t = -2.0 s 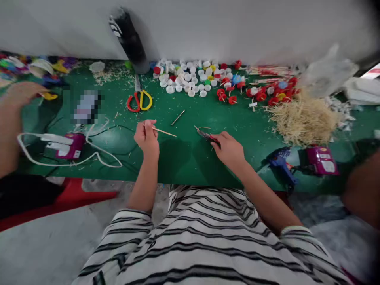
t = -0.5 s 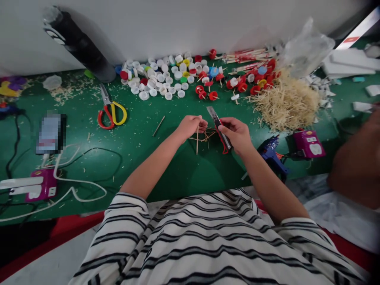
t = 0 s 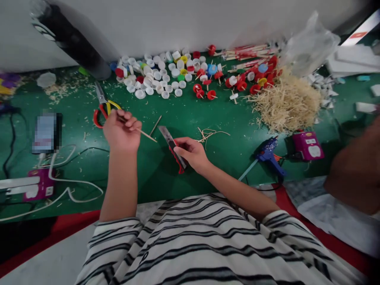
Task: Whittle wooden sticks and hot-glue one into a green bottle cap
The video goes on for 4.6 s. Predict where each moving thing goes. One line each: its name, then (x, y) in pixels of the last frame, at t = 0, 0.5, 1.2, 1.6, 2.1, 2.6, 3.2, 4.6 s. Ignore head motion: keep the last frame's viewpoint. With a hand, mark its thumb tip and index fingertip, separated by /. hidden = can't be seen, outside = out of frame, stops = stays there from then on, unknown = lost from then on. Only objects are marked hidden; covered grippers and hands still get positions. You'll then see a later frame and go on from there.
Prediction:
thin wooden stick: (142, 132) (155, 136) (196, 119) (193, 120) (192, 119) (197, 121) stops
red and black utility knife: (173, 149) (207, 120) (224, 156) (224, 153) (228, 149) (227, 140) (211, 128) (206, 131)
left hand: (115, 106)/(121, 114) (130, 107)/(143, 123) (193, 86)/(197, 105) (187, 90)/(191, 106) (184, 89)/(190, 107) (196, 96)/(198, 112) (203, 103)/(196, 116) (201, 101)/(196, 112)
right hand: (172, 149)/(173, 143) (207, 114)/(207, 112) (226, 159)/(219, 153) (224, 155)/(216, 151) (230, 151)/(222, 146) (227, 143)/(224, 136) (209, 131)/(202, 125) (207, 135)/(203, 125)

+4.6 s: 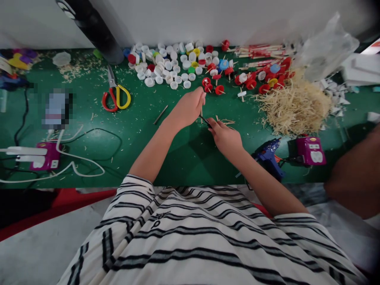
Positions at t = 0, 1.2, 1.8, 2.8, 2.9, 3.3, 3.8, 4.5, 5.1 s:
thin wooden stick: (202, 111) (202, 112) (202, 113) (201, 117) (201, 117) (200, 118) (201, 118) (176, 96) (183, 101)
red and black utility knife: (210, 125) (211, 123) (210, 128) (216, 139) (214, 139) (212, 134) (215, 140) (188, 152) (221, 136)
left hand: (208, 92)/(202, 104) (210, 93)/(202, 104) (207, 94)/(204, 105) (205, 98)/(203, 107) (204, 97)/(202, 106) (204, 97)/(202, 107) (205, 96)/(203, 107) (172, 63)/(178, 86) (188, 78)/(185, 95)
right hand: (210, 129)/(207, 119) (212, 126)/(209, 116) (211, 132)/(209, 121) (216, 143)/(215, 134) (214, 143)/(212, 134) (211, 136)/(209, 127) (216, 143)/(215, 135) (192, 157)/(181, 149) (227, 143)/(215, 133)

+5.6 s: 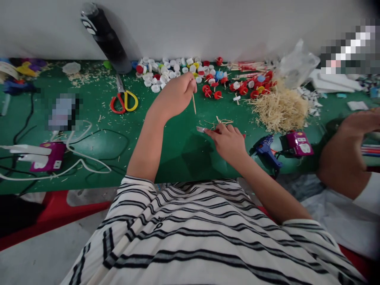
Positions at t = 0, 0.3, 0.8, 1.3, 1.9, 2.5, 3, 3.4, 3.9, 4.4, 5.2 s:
thin wooden stick: (194, 99) (189, 98) (202, 111) (203, 109) (199, 114) (199, 117) (200, 119) (197, 111) (198, 114) stops
red and black utility knife: (211, 132) (217, 123) (228, 131) (218, 131) (213, 124) (209, 127) (211, 128) (208, 122) (207, 121) (208, 123) (204, 120)
left hand: (196, 81)/(193, 93) (191, 79)/(189, 92) (205, 98)/(203, 107) (207, 93)/(202, 103) (203, 91)/(198, 105) (208, 94)/(201, 109) (209, 97)/(202, 111) (206, 88)/(200, 104) (209, 96)/(201, 99) (212, 95)/(203, 103) (209, 96)/(201, 100)
right hand: (215, 136)/(204, 130) (219, 123)/(211, 122) (233, 134)/(224, 133) (218, 131)/(210, 127) (218, 128)/(207, 123) (214, 130)/(204, 125) (215, 132)/(205, 127) (213, 127)/(204, 122) (214, 127)/(205, 119) stops

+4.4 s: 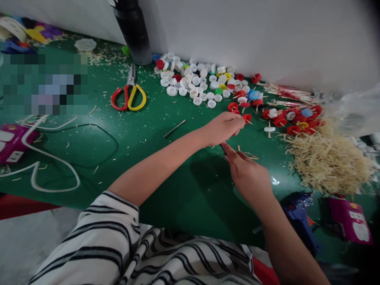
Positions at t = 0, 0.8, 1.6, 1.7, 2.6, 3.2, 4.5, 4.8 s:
thin wooden stick: (214, 146) (217, 142) stops
red and black utility knife: (226, 152) (221, 147) (219, 146) (220, 146) (218, 148) (218, 158) (225, 149) (222, 151)
left hand: (244, 121)/(230, 129) (239, 120)/(227, 123) (236, 118)/(227, 121) (237, 118)/(228, 121) (234, 119)/(226, 122) (231, 116)/(221, 118) (235, 118)/(225, 120) (235, 117)/(225, 120)
right hand: (229, 158)/(221, 144) (229, 162)/(219, 145) (228, 161)/(219, 144) (227, 160)/(219, 142) (226, 161)/(218, 144) (227, 170)/(217, 153) (227, 156)/(227, 148) (223, 158)/(225, 153)

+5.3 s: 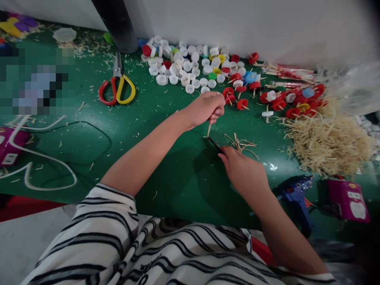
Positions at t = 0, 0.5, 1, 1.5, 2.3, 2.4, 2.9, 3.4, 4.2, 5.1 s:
red and black utility knife: (219, 150) (217, 142) (218, 146) (222, 152) (223, 144) (221, 142) (222, 149) (221, 141) stops
left hand: (227, 104)/(214, 105) (228, 103)/(218, 107) (229, 105)/(218, 109) (232, 107)/(222, 114) (233, 101)/(219, 113) (232, 101)/(219, 114) (235, 95)/(218, 112) (239, 96)/(221, 115) (228, 100)/(220, 112) (227, 102)/(222, 111)
right hand: (222, 155)/(223, 152) (220, 147)/(216, 136) (223, 153)/(218, 141) (227, 159)/(222, 148) (227, 148)/(220, 138) (226, 147)/(219, 137) (228, 155)/(221, 143) (226, 147)/(220, 135) stops

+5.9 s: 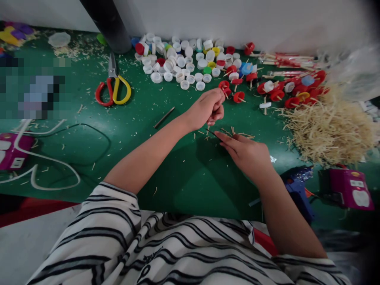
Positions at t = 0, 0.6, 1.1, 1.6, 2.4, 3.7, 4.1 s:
left hand: (221, 98)/(217, 104) (224, 96)/(217, 104) (223, 98)/(218, 105) (235, 81)/(222, 111) (235, 90)/(216, 113) (227, 99)/(216, 114) (224, 95)/(213, 112)
right hand: (224, 143)/(217, 132) (227, 150)/(220, 140) (223, 145)/(217, 133) (225, 142)/(219, 130) (223, 145)/(218, 133) (227, 151)/(221, 138) (226, 144)/(219, 131)

